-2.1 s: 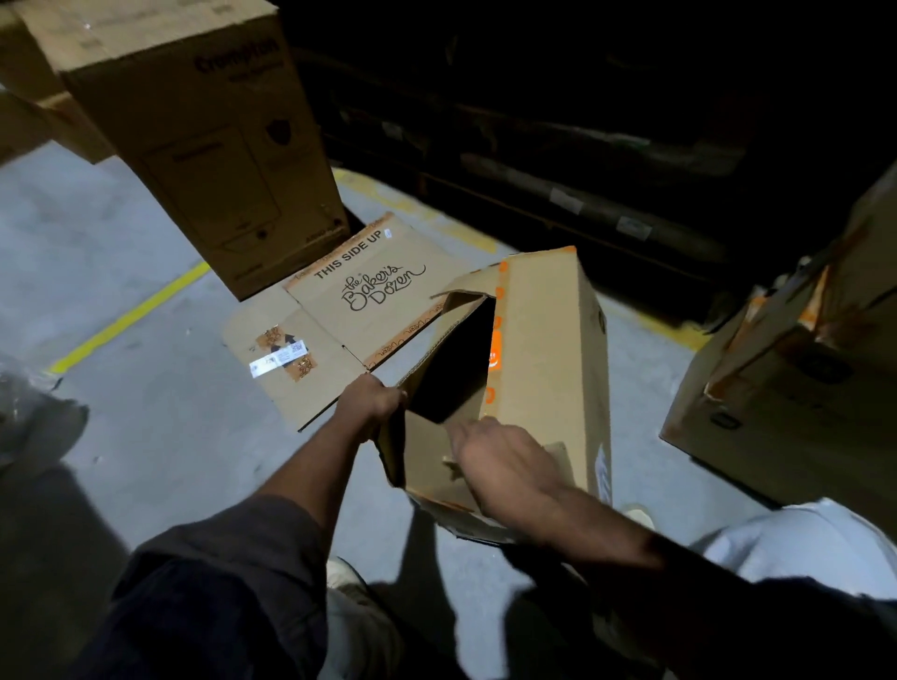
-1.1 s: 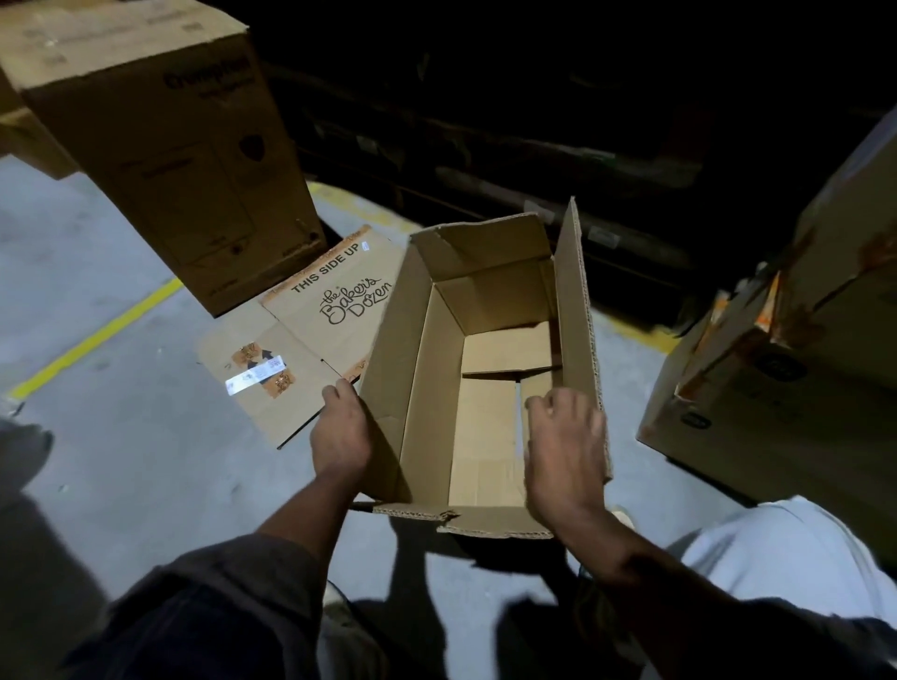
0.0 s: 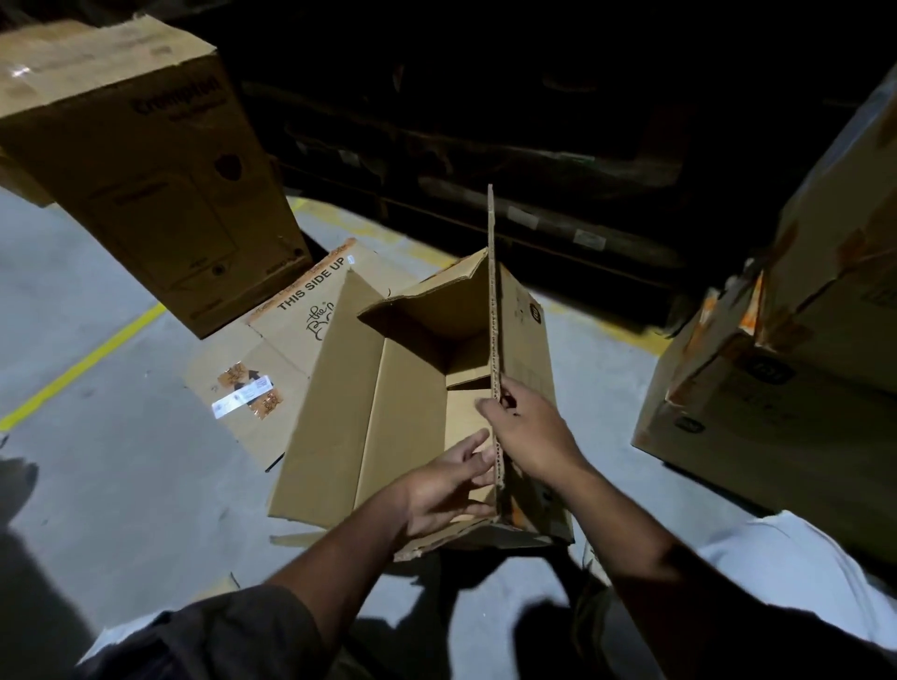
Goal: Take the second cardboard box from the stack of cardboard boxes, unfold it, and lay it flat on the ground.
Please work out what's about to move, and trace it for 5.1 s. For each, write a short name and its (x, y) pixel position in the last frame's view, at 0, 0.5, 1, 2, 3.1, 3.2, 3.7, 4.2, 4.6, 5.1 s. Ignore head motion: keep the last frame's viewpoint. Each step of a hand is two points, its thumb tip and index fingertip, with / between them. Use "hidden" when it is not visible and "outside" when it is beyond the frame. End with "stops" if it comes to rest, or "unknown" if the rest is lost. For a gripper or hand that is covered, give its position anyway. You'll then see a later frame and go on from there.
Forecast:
cardboard Mi box with orange tape: (428, 400) (428, 383) (428, 408) (427, 393) (388, 401) (389, 399) (421, 409) (414, 411) (415, 412) (381, 430)
left hand: (508, 460)/(499, 439) (455, 437)/(452, 457) (352, 385)/(367, 379) (465, 465)/(431, 397) (451, 430)/(430, 362) (455, 411)/(421, 344) (513, 352)/(496, 335) (519, 352)/(512, 334) (570, 411)/(541, 333) (442, 316)/(453, 350)
right hand: (476, 392)/(482, 382) (463, 388)/(473, 369) (581, 355)/(571, 400) (579, 375)/(604, 380) (483, 416)/(473, 375) (497, 407)/(484, 359) (556, 408)/(587, 383) (560, 387)/(572, 373) (572, 365)/(586, 353) (580, 347)/(580, 373)

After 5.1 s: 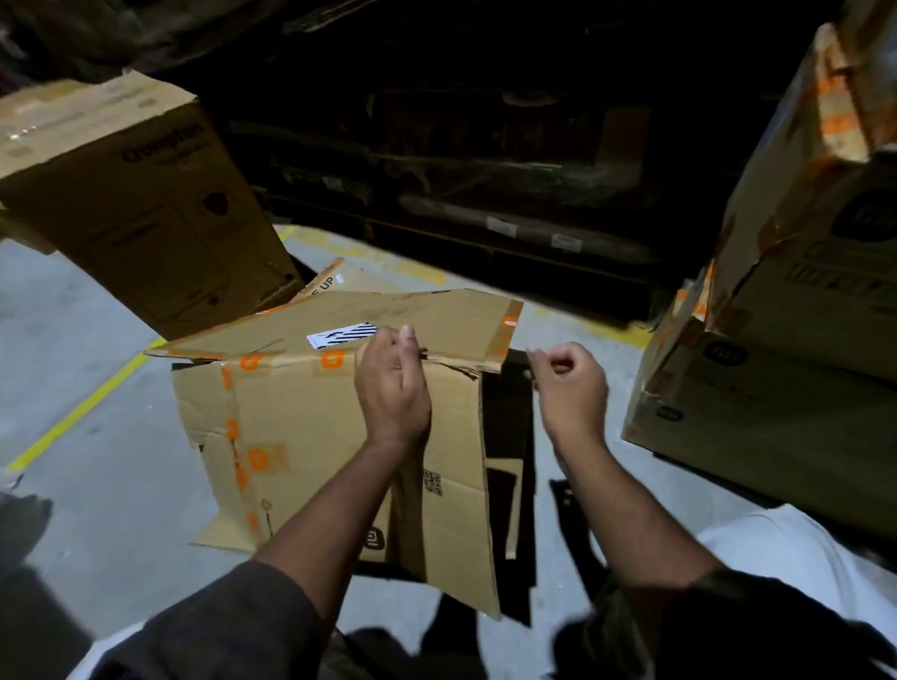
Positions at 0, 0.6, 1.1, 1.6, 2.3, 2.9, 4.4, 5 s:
cardboard Mi box with orange tape: (350, 435) (366, 387) (412, 349) (414, 365) (415, 357) (407, 346) (422, 309) (435, 344)
cardboard Mi box with orange tape and barcode label: hidden hidden hidden hidden hidden hidden (440, 242) (548, 259)
left hand: (398, 326)/(414, 356) (273, 300)/(310, 312) (263, 431)/(298, 452) (283, 388)/(296, 415) (301, 366)/(279, 313) (278, 354)/(272, 314) (334, 325)/(332, 327) (355, 350)/(349, 350)
right hand: (532, 344)/(536, 369) (496, 417)/(493, 412) (531, 376)/(525, 377) (526, 367)/(531, 308) (550, 379)/(573, 343) (488, 396)/(563, 353) (447, 192)/(460, 183) (512, 338)/(507, 323)

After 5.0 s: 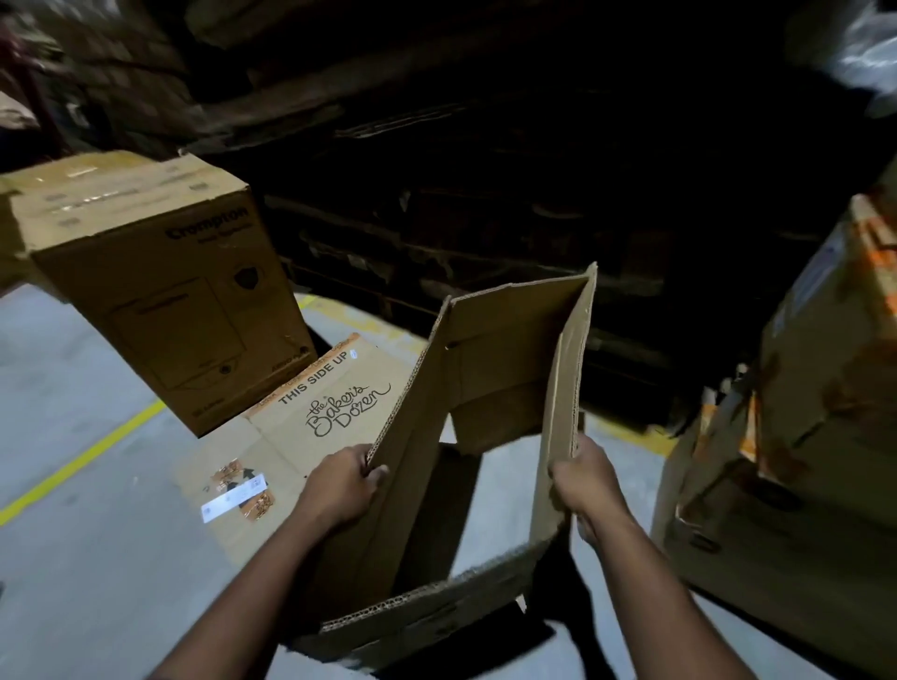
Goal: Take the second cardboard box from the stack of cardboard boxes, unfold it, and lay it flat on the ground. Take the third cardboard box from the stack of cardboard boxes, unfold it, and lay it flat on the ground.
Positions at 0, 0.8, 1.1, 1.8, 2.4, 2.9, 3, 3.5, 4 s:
cardboard Mi box with orange tape: (469, 463) (481, 548) (465, 552) (342, 439) (352, 438) (326, 422) (327, 423) (320, 421) (312, 428)
cardboard Mi box with orange tape and barcode label: (596, 386) (837, 250) hidden hidden hidden hidden hidden hidden hidden
left hand: (384, 463)/(376, 459) (425, 588)/(424, 606) (368, 552)/(380, 579) (153, 500)/(180, 493) (221, 428)/(189, 419) (299, 522)/(268, 534) (284, 534)/(260, 538) (271, 530)/(247, 521) (362, 435)/(342, 409)
right hand: (554, 464)/(547, 445) (432, 582)/(457, 534) (440, 584)/(464, 539) (524, 503)/(528, 530) (462, 485)/(461, 482) (329, 508)/(336, 513) (322, 511)/(330, 519) (319, 511)/(335, 499) (391, 434)/(402, 416)

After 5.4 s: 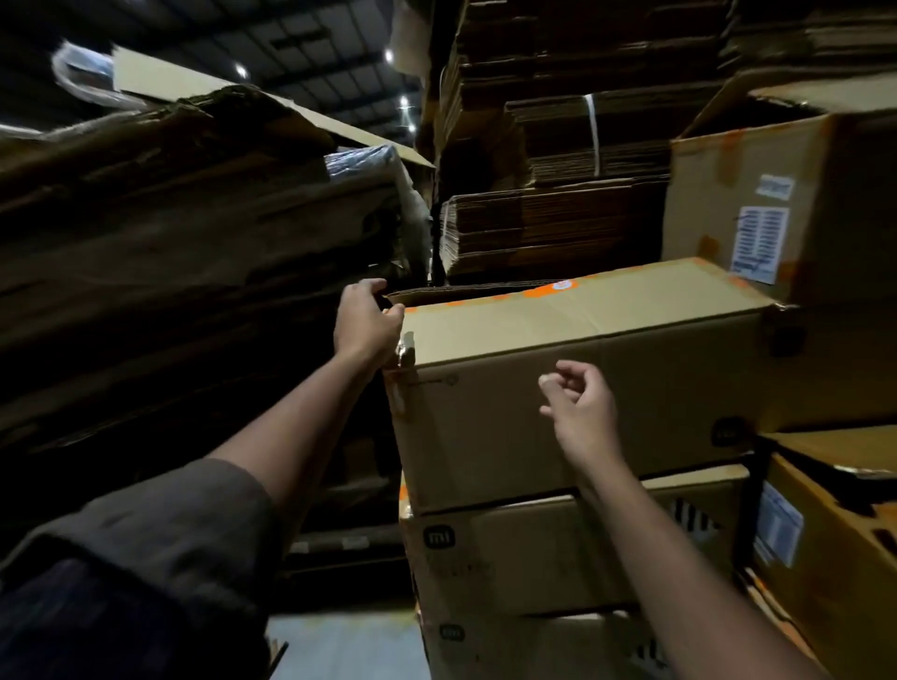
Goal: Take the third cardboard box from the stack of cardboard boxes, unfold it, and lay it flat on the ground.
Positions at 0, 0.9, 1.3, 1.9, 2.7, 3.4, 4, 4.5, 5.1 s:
cardboard Mi box with orange tape and barcode label: hidden hidden (452, 407) (109, 591) outside outside outside outside outside
left hand: (399, 301)/(377, 276) (376, 279)/(384, 262) (291, 289)/(295, 278) outside outside outside outside outside outside
right hand: (545, 377)/(555, 364) (543, 441)/(588, 482) (513, 471)/(567, 478) (198, 564)/(252, 491) outside outside outside outside outside

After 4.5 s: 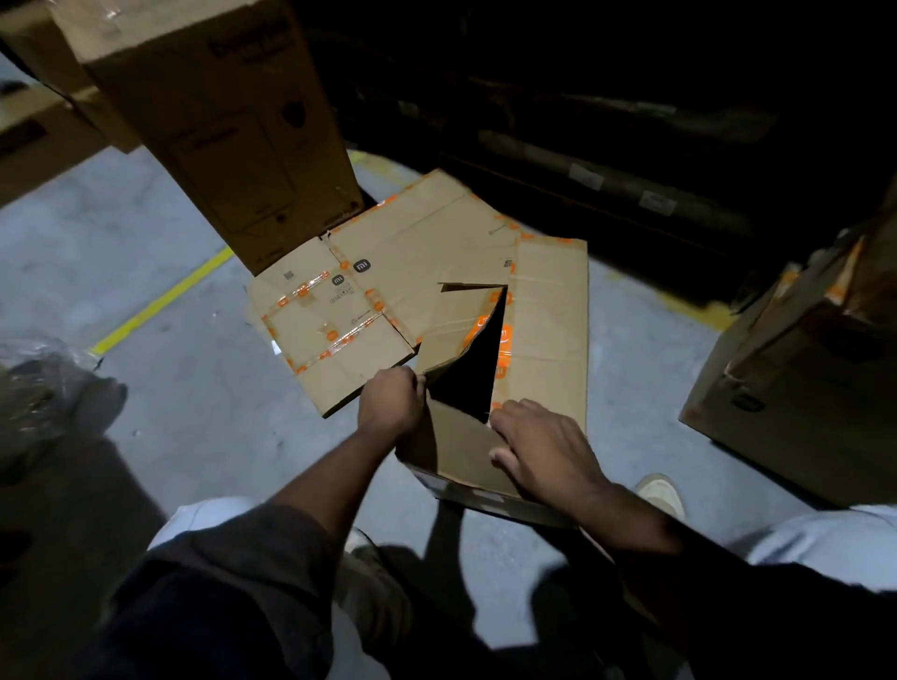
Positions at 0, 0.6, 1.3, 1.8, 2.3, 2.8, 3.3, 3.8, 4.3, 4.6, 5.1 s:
cardboard Mi box with orange tape and barcode label: (498, 379) (494, 381) (548, 359) (533, 357) (530, 372) (530, 373) (523, 373) (507, 371) (460, 355) (468, 361) (462, 350)
left hand: (419, 373)/(410, 393) (419, 417)/(421, 416) (386, 421)/(384, 411) (479, 421)/(425, 419) (441, 460)/(388, 401) (478, 480)/(463, 456) (515, 455)/(484, 417) (468, 476)/(478, 471) (505, 456)/(484, 402) (519, 433)/(494, 395) (565, 420)/(525, 374)
right hand: (491, 451)/(494, 430) (468, 535)/(468, 480) (621, 443)/(685, 395) (685, 373)/(701, 343) (659, 401)/(684, 384) (585, 436)/(601, 415) (598, 445)/(628, 424) (587, 454)/(593, 436) (519, 427)/(514, 433) (545, 346)/(556, 313) (590, 280)/(597, 274)

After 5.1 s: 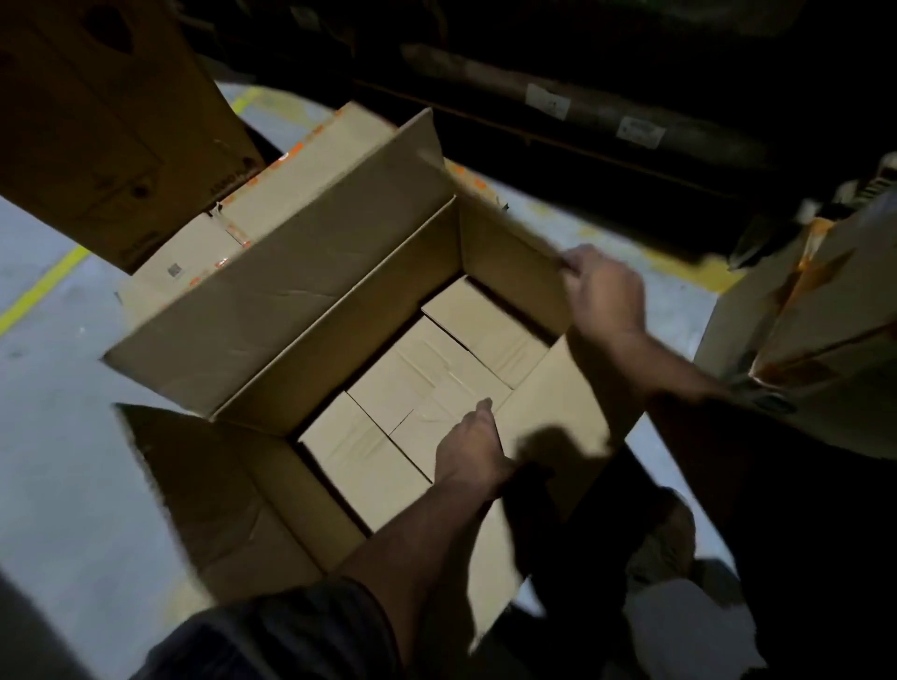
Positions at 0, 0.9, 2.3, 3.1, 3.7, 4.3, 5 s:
cardboard Mi box with orange tape and barcode label: (392, 379) (371, 357) (489, 425) (394, 429) (376, 450) (367, 437) (383, 397)
left hand: (542, 465)/(484, 396) (454, 377)/(421, 366) (472, 405)/(484, 342) (554, 435)/(502, 406) (334, 415)/(344, 447) (333, 398)/(327, 447) (380, 373)/(359, 419)
right hand: (565, 262)/(574, 251) (631, 306)/(615, 325) (612, 456)/(609, 488) (577, 443)/(571, 379) (547, 507)/(511, 452) (568, 627)/(552, 598) (498, 424)/(496, 407)

